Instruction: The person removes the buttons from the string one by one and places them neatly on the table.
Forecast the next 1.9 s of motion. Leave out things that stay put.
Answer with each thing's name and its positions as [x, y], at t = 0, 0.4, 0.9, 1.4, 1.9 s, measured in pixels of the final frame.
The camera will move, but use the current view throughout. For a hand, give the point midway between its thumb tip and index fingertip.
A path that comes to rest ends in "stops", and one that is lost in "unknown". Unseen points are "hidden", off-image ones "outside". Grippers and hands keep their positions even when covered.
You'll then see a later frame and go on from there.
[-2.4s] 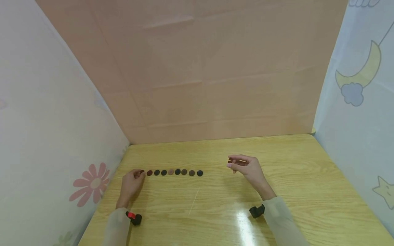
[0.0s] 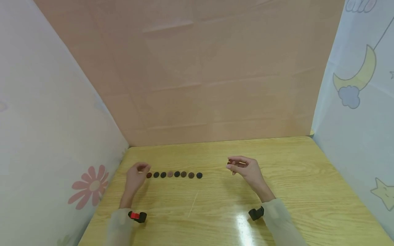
dark red button: [229, 163] [229, 163] [226, 164] [223, 165] [221, 167]
yellow string: [237, 163] [237, 163] [234, 164] [232, 165] [230, 167]
left hand: [150, 167] [168, 164] [189, 167] [203, 166] [212, 166]
right hand: [232, 164] [231, 165] [228, 165] [225, 167] [223, 169]

